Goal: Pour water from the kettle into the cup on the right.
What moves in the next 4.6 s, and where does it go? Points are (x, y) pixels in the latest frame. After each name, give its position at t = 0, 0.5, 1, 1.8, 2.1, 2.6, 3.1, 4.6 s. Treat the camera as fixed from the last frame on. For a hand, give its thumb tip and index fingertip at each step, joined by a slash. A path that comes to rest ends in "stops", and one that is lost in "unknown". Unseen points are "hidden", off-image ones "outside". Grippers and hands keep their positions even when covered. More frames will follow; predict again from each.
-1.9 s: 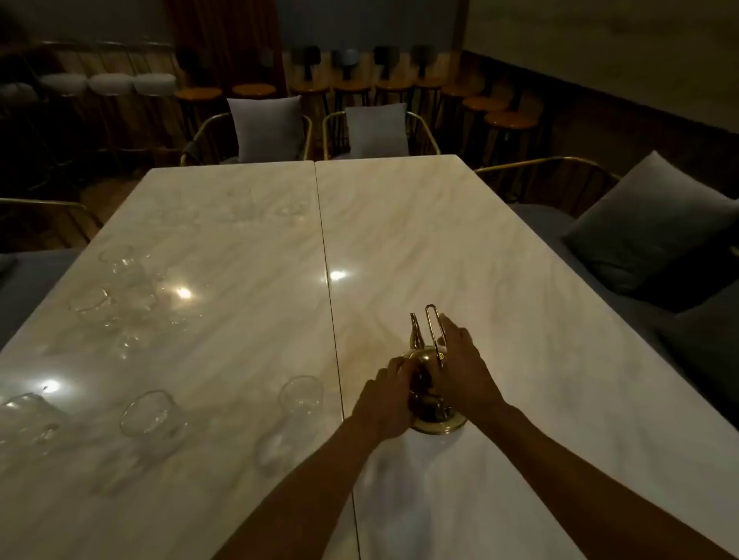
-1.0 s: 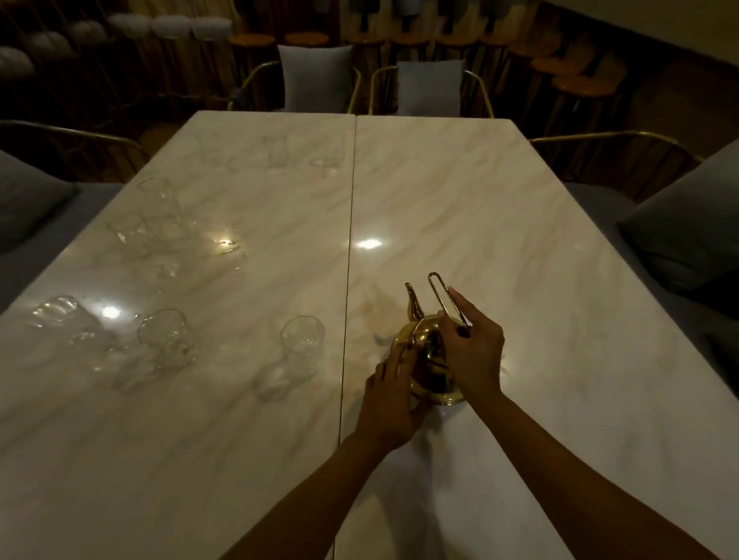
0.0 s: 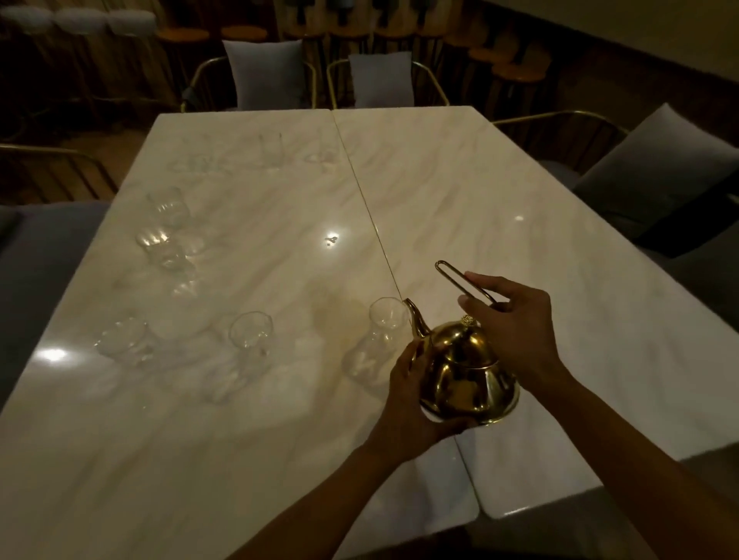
golden kettle: (465, 369) (445, 378) (452, 378) (457, 372) (461, 373) (462, 373) (467, 373) (422, 386)
left hand: (477, 416)/(442, 340) (464, 422)/(426, 344) (467, 415)/(432, 340) (473, 410)/(438, 344) (472, 411)/(435, 344) (476, 411)/(434, 345) (481, 409)/(438, 345) (432, 427)/(396, 348)
right hand: (461, 296)/(467, 267) (432, 297)/(436, 272) (427, 292)/(432, 269) (429, 287)/(433, 266) (433, 289)/(437, 268) (434, 289)/(437, 267) (435, 290)/(438, 267) (412, 301)/(419, 268)

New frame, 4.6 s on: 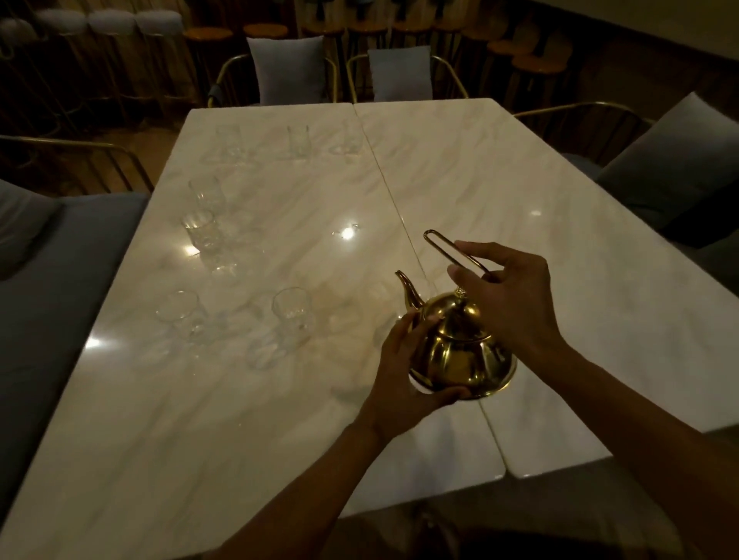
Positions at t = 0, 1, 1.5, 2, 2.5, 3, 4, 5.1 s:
golden kettle: (460, 343) (302, 364) (312, 363) (321, 360) (323, 355) (326, 356) (322, 362) (325, 365)
left hand: (467, 383)/(434, 313) (316, 396)/(292, 329) (324, 390)/(297, 331) (332, 386)/(305, 330) (334, 380)/(305, 328) (333, 381)/(308, 331) (331, 387)/(302, 336) (335, 389)/(307, 335)
right hand: (453, 265)/(459, 236) (280, 274)/(291, 257) (279, 272)/(290, 259) (284, 270)/(294, 257) (285, 268)/(296, 253) (286, 269)/(298, 257) (284, 278)/(295, 263) (288, 281)/(296, 266)

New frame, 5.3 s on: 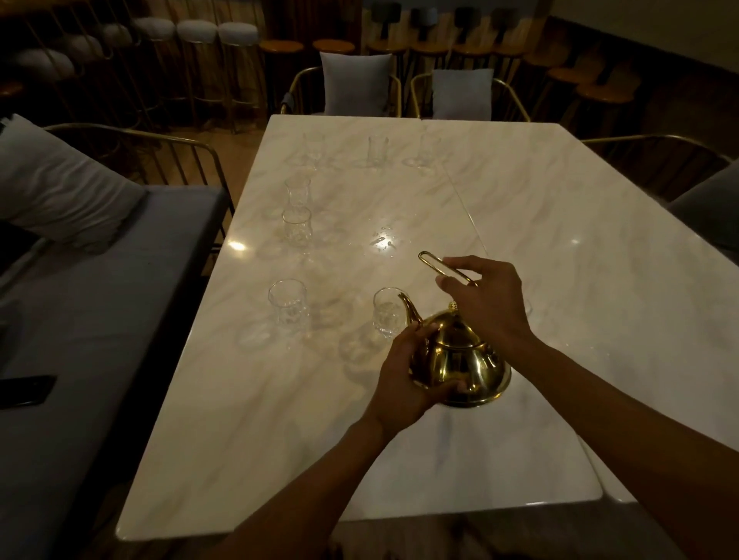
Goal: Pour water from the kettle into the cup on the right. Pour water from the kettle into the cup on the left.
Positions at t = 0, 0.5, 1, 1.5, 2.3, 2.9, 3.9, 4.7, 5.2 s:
golden kettle: (457, 356) (443, 324) (334, 329) (252, 353) (259, 356) (275, 350) (271, 346) (275, 347) (282, 342)
left hand: (462, 382)/(436, 325) (447, 354)/(422, 289) (336, 356)/(329, 292) (252, 381)/(256, 314) (254, 377)/(257, 323) (268, 369)/(269, 323) (262, 359)/(264, 313) (270, 360)/(271, 314) (275, 354)/(277, 309)
right hand: (438, 273)/(441, 259) (432, 235)/(441, 215) (332, 233)/(348, 216) (255, 254)/(272, 239) (261, 264)/(279, 254) (264, 261)/(280, 250) (257, 256)/(274, 244) (256, 257)/(273, 244) (262, 251)/(279, 239)

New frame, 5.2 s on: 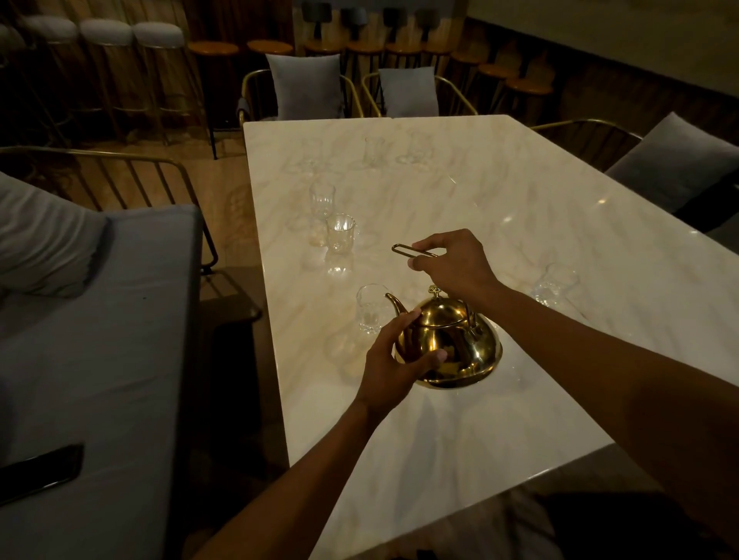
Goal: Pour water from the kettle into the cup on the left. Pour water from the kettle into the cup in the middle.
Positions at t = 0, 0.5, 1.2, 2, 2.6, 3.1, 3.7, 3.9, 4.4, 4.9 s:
golden kettle: (447, 338) (446, 333) (440, 347) (397, 311) (286, 307) (293, 255) (326, 230) (324, 224) (300, 215) (291, 220)
left hand: (443, 350)/(420, 310) (440, 344)/(417, 304) (427, 354)/(414, 321) (384, 321)/(375, 277) (282, 314)/(284, 272) (292, 263)/(297, 233) (323, 235)/(336, 214) (322, 227)/(339, 210) (300, 220)/(320, 204) (288, 219)/(310, 209)
right hand: (412, 257)/(416, 244) (410, 251)/(414, 237) (416, 270)/(418, 257) (388, 217)/(398, 198) (279, 220)/(296, 201) (297, 189)/(312, 174) (342, 173)/(358, 165) (344, 169)/(361, 163) (329, 162)/(344, 161) (324, 171)/(339, 169)

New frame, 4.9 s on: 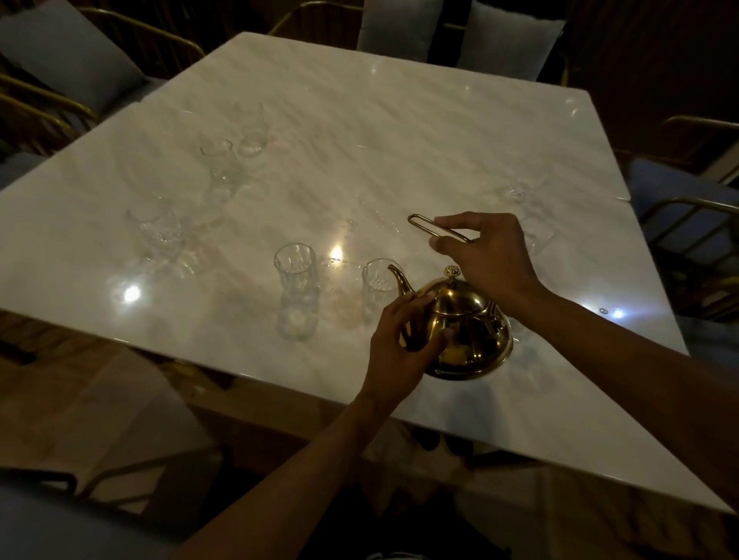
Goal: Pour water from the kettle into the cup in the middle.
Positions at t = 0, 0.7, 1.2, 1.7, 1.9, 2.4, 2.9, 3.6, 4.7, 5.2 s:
golden kettle: (456, 327) (469, 325) (472, 319) (471, 319) (470, 320) (470, 319) (471, 317) (477, 309) (466, 330) (460, 326)
left hand: (446, 330)/(429, 293) (455, 327)/(436, 294) (462, 321)/(441, 287) (461, 321)/(440, 288) (460, 322)/(441, 289) (461, 321)/(439, 288) (461, 317)/(440, 286) (464, 310)/(440, 280) (461, 336)/(441, 298) (456, 332)/(435, 289)
right hand: (436, 234)/(440, 216) (429, 235)/(431, 217) (430, 232)/(432, 216) (429, 232)/(429, 215) (427, 234)/(427, 217) (426, 231)/(426, 215) (424, 229)/(424, 214) (424, 219)/(424, 201) (441, 249)/(441, 228) (442, 237)/(443, 212)

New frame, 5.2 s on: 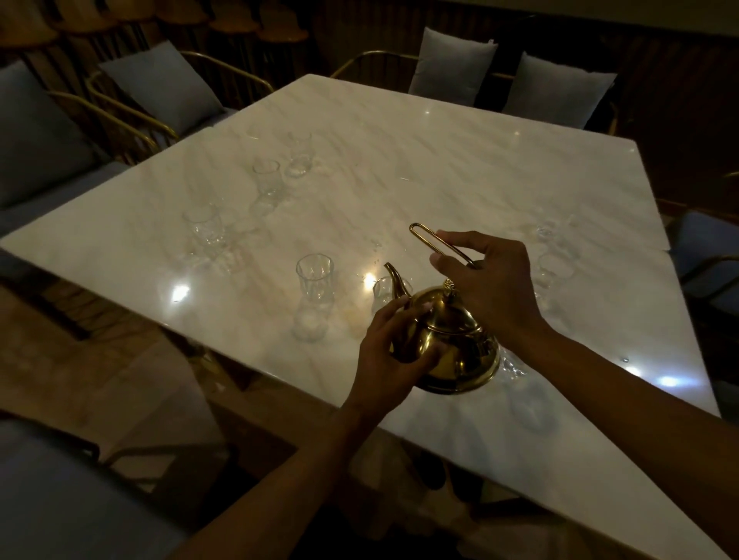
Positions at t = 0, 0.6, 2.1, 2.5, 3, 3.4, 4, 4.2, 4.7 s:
golden kettle: (445, 338) (384, 318) (293, 305) (298, 303) (301, 302) stops
left hand: (441, 343)/(426, 302) (382, 324)/(377, 282) (290, 303)/(298, 274) (293, 300)/(301, 274) (294, 298)/(302, 273) (297, 298)/(304, 274) (297, 292)/(304, 269) stops
right hand: (434, 252)/(439, 231) (381, 229)/(390, 209) (295, 218)/(308, 206) stops

